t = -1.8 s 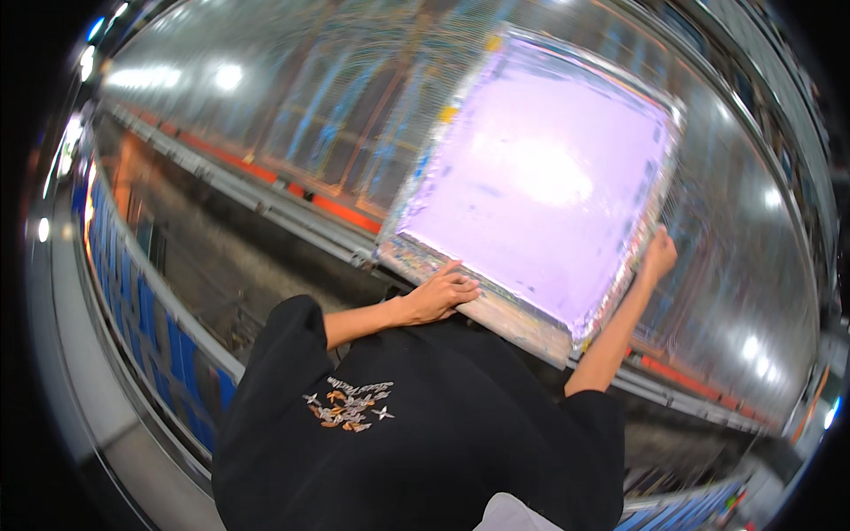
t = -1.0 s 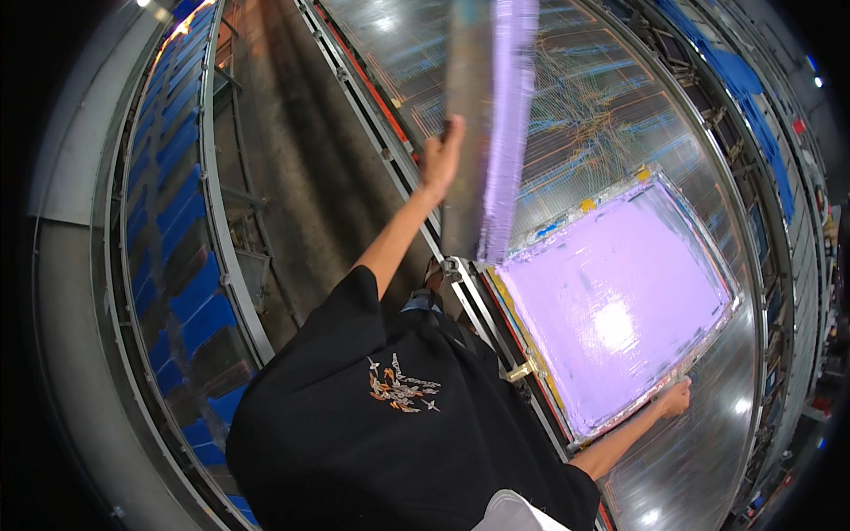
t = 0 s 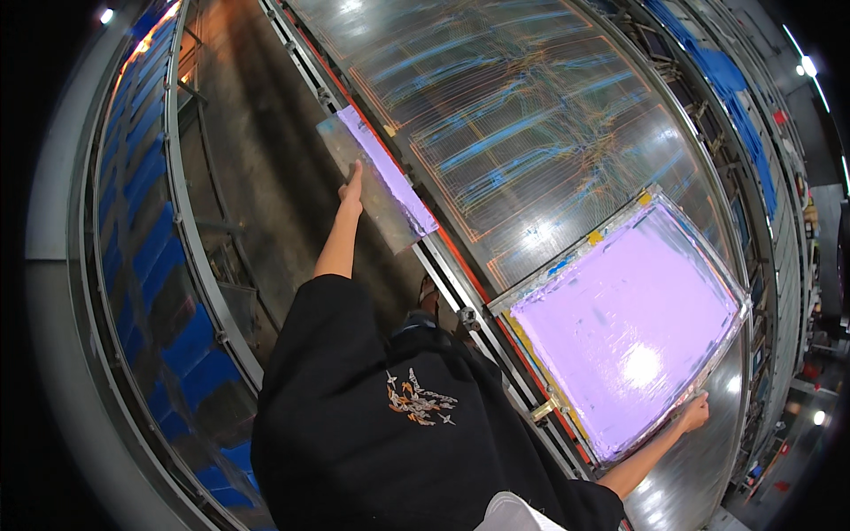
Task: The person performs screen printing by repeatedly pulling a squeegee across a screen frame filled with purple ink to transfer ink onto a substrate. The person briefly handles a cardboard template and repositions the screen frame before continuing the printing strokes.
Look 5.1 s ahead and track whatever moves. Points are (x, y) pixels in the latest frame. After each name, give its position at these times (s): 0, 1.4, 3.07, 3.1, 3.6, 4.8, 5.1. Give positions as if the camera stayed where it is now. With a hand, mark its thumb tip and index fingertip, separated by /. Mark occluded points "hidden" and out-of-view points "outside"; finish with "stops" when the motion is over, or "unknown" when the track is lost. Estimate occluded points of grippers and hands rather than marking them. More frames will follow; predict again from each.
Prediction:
screen printing frame with purple ink and tan taped back: (627, 329) (684, 358) (655, 236) (654, 233) (648, 200) (606, 157) (622, 170)
wide squeegee with purple-inked blade: (377, 179) (597, 455) hidden hidden hidden hidden hidden
strip of tan tape: hidden hidden (696, 251) (694, 249) (687, 223) (670, 211) (674, 217)
left hand: (358, 160)/(352, 183) (640, 497)/(698, 449) (724, 184)/(712, 152) (724, 181)/(711, 151) (729, 175)/(714, 140) (731, 173)/(706, 103) (740, 198)/(718, 140)
right hand: (708, 391)/(700, 398) (777, 353)/(764, 331) (637, 306)/(622, 301) (635, 305)/(620, 301) (652, 270)/(643, 265) (687, 210)/(687, 211) (690, 219)/(689, 218)

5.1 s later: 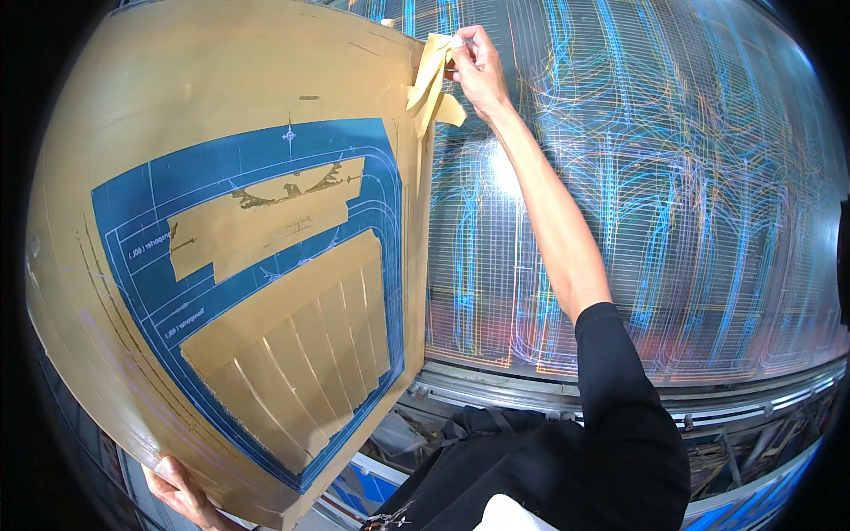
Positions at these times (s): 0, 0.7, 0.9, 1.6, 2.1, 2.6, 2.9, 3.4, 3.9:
strip of tan tape: (430, 80) (467, 95) (464, 76) (440, 73) (440, 70) (442, 65) (442, 68) (439, 73) (435, 83)
right hand: (451, 40)/(450, 40) (505, 94)/(521, 71) (509, 74)/(545, 58) (453, 62)/(452, 60) (456, 57)/(452, 56) (452, 49)/(461, 46) (452, 48)/(461, 47) (447, 39)/(459, 45) (426, 32)/(425, 48)

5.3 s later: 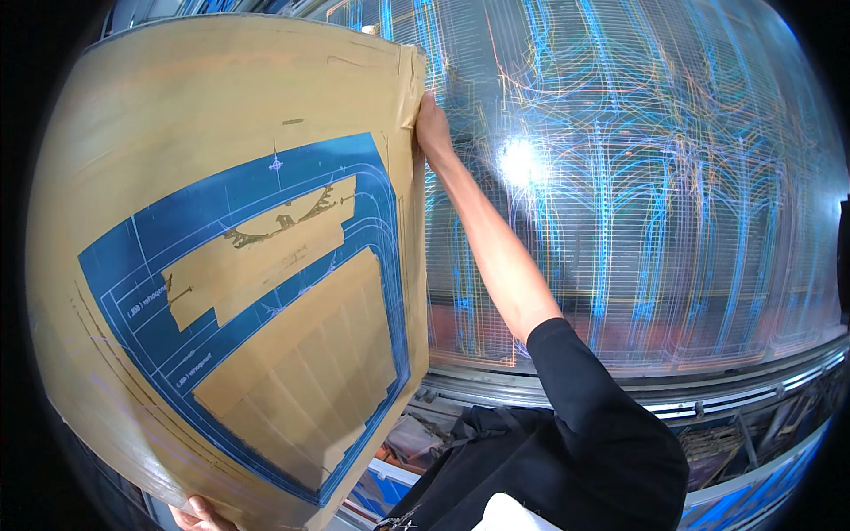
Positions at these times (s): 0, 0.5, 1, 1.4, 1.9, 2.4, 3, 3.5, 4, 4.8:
screen printing frame with purple ink and tan taped back: (259, 289) (259, 283) (259, 288) (258, 289) (256, 293) (260, 296) (289, 525) outside (544, 307) (425, 441)
left hand: (177, 491)/(160, 483) (180, 487)/(158, 471) (177, 484)/(164, 465) (179, 487)/(164, 467) (183, 494)/(166, 472) (179, 487)/(162, 467) outside unknown
right hand: (426, 90)/(408, 108) (432, 102)/(418, 113) (411, 114)/(411, 102) (424, 78)/(413, 106) (431, 61)/(414, 99) (425, 65)/(425, 99) outside/(292, 454) outside/(456, 485) (747, 339)/(721, 310) (372, 349)/(371, 322)

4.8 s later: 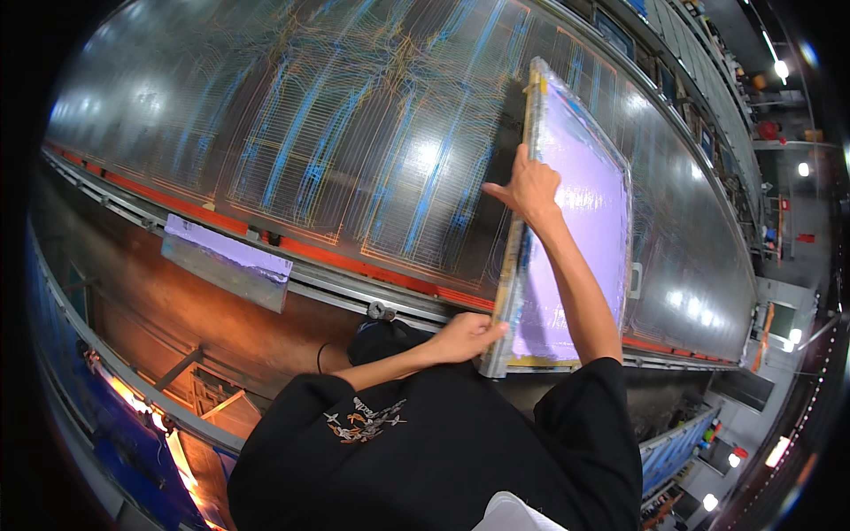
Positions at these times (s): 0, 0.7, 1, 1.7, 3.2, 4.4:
screen printing frame with purple ink and tan taped back: (568, 226) (570, 180) (575, 177) (566, 175) (537, 173) (532, 217)
left hand: (505, 327)/(495, 343) (540, 78)/(547, 102) (569, 79)/(573, 88) (543, 76)/(548, 81) (490, 92)/(493, 92) (459, 111)/(458, 111)
right hand: (491, 184)/(525, 159) (547, 210)/(570, 184) (549, 216)/(571, 187) (542, 230)/(561, 202) (486, 110)/(501, 78) (548, 287)/(519, 250)

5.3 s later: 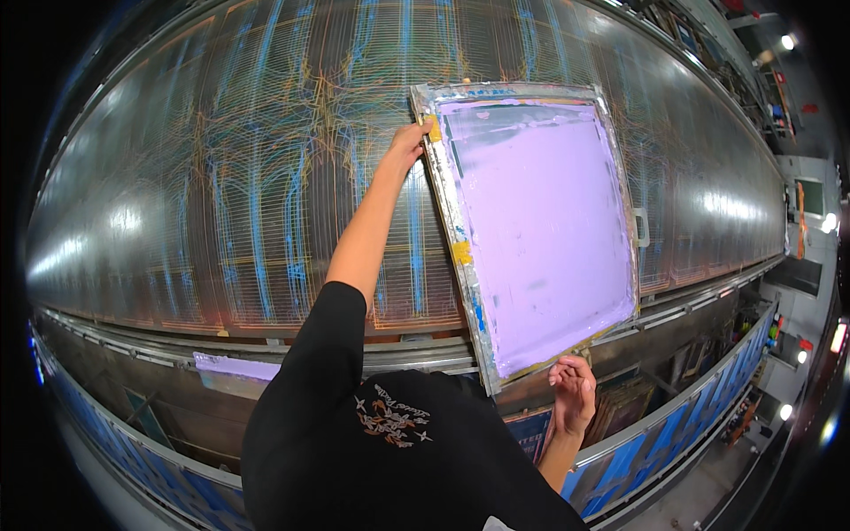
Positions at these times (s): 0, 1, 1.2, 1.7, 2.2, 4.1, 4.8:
screen printing frame with purple ink and tan taped back: (537, 228) (534, 225) (550, 232) (700, 275) (534, 206) (425, 205) (425, 205)
wide squeegee with purple-inked blade: (242, 374) (242, 374) (242, 374) (242, 374) (242, 374) (329, 136) (427, 87)
left hand: (432, 120)/(433, 124) (449, 296)/(460, 288) (469, 308)/(482, 299) (654, 278)/(641, 268) (424, 217)/(425, 224) (299, 205)/(280, 194) (369, 96)/(356, 76)
right hand: (590, 383)/(564, 359) (643, 188)/(633, 206) (660, 202)/(653, 209) (767, 325)/(757, 327) (657, 203)/(648, 211) (529, 129)/(549, 88) (503, 94)/(501, 83)

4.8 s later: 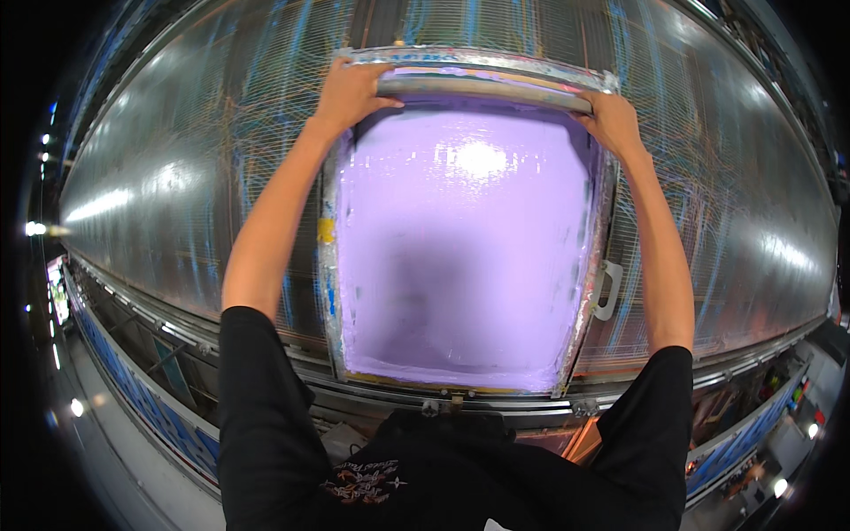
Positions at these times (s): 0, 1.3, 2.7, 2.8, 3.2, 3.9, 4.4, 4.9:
wide squeegee with purple-inked blade: (482, 92) (454, 395) (459, 426) (456, 421) (450, 399) (441, 377) (477, 112) (467, 214)
left hand: (406, 99)/(391, 74) (385, 371)/(384, 358) (370, 385)/(377, 368) (377, 381)/(383, 366) (385, 364)/(378, 343) (361, 377)/(369, 358) (366, 100)/(369, 83) (360, 204)/(374, 176)
right hand: (575, 114)/(575, 99) (617, 243)/(614, 252) (615, 240)/(603, 253) (622, 239)/(612, 248) (579, 304)/(607, 271) (531, 379)/(527, 369) (586, 137)/(585, 123) (580, 226)/(570, 205)

